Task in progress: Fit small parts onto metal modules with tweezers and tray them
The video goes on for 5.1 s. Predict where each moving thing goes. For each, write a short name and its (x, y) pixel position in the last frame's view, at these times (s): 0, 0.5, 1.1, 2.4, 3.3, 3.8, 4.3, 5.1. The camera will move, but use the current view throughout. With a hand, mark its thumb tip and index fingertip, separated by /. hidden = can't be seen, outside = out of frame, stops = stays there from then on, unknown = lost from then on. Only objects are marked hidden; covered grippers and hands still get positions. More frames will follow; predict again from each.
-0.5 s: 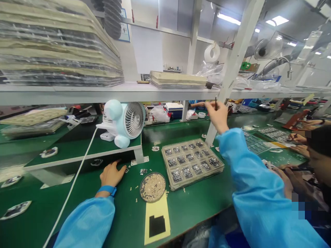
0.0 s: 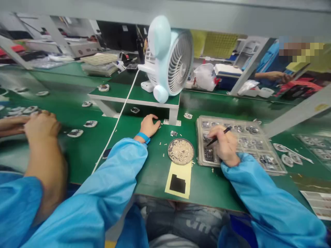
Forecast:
black tweezers: (219, 136) (217, 134) (208, 142) (209, 140) (192, 167) (199, 161) (211, 145) (203, 148)
left hand: (158, 121)/(157, 118) (161, 123)/(160, 118) (168, 130)/(167, 120) unknown
right hand: (220, 132)/(209, 139) (214, 130)/(212, 134) (203, 143)/(203, 145) (200, 144)/(197, 142) (186, 174)/(182, 170) (192, 165)/(192, 162) (201, 147)/(204, 145) (195, 150)/(195, 148)

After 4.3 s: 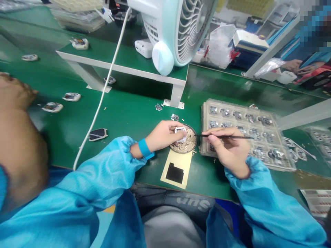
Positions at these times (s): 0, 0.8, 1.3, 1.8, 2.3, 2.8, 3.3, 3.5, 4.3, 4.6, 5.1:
black tweezers: (223, 136) (211, 139) (210, 139) (214, 141) (216, 134) (268, 115) (276, 113) (280, 113) (291, 111) (253, 120) (208, 133)
white module housing: (180, 134) (182, 136) (182, 136) (183, 134) (182, 132) (178, 125) (178, 128) (178, 130) (182, 130) (182, 129) (190, 132)
small circuit board: (265, 121) (265, 121) (265, 121) (265, 121) (265, 121) (265, 121) (265, 121) (265, 121) (271, 119) (231, 124) (193, 134)
left hand: (188, 134)/(189, 131) (185, 134)/(191, 130) (186, 134)/(191, 130) (186, 132)/(190, 127) (185, 128)/(188, 124) (184, 130)/(182, 119) (187, 125)/(182, 123) (187, 125)/(183, 125) (186, 130)/(187, 125) (188, 128)/(187, 124) (190, 142)/(195, 122)
right hand: (209, 138)/(214, 136) (201, 140)/(201, 138) (200, 141)/(199, 138) (201, 142)/(201, 138) (203, 138)/(204, 136) (261, 110)/(253, 112) (273, 113)/(272, 114) (272, 119)/(273, 120) (277, 114)/(280, 110) (236, 123)/(235, 121) (196, 137)/(199, 139)

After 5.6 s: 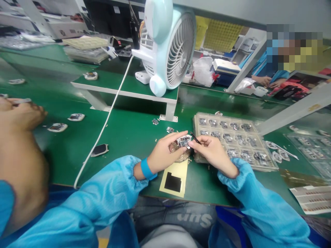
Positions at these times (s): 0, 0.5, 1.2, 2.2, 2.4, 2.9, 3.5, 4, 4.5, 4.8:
black tweezers: (196, 139) (196, 139) (199, 141) (200, 140) (198, 146) (192, 148) (190, 147) (190, 150) stops
white module housing: (185, 141) (185, 141) (186, 143) (184, 144) (184, 144) (181, 144) (141, 107) hidden hidden hidden
left hand: (186, 148)/(188, 133) (184, 147)/(189, 133) (188, 148)/(189, 137) (184, 145)/(188, 141) (183, 146)/(188, 141) (180, 144)/(185, 140) (147, 111)/(144, 105) (166, 126)/(163, 117) (166, 129)/(165, 120) (166, 129)/(165, 120)
right hand: (188, 144)/(194, 149) (188, 142)/(194, 147) (186, 148)/(189, 143) (194, 142)/(192, 142) (191, 146)/(189, 145) (189, 149)/(185, 145) (189, 149)/(186, 148) (187, 154)/(186, 151) stops

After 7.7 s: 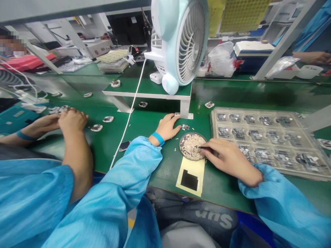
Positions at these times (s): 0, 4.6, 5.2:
black tweezers: (206, 148) (235, 141) (209, 177)
left hand: (180, 126)/(180, 117) (183, 98)/(181, 94) (193, 131)/(192, 127)
right hand: (204, 151)/(201, 149) (228, 139)/(228, 147) (205, 180)/(203, 180)

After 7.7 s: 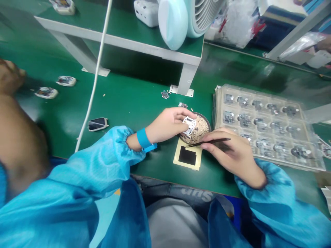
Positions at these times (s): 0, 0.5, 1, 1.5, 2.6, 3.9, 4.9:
black tweezers: (208, 142) (240, 136) (231, 132) (230, 133) (238, 132) outside (233, 128)
white module housing: (189, 125) (192, 129) (191, 132) (192, 132) (194, 131) (190, 123) (203, 126)
small circuit board: hidden hidden hidden hidden hidden (323, 141) (204, 127)
left hand: (189, 128)/(196, 119) (196, 128)/(195, 123) (195, 131)/(197, 125) (194, 130)/(197, 126) (202, 123)/(200, 122) (202, 123)/(195, 119) (204, 133)/(208, 117)
right hand: (203, 146)/(203, 142) (233, 136)/(237, 136) (224, 133)/(228, 133) (222, 135)/(225, 134) (236, 135)/(239, 134) (318, 145)/(320, 141) (209, 132)/(209, 136)

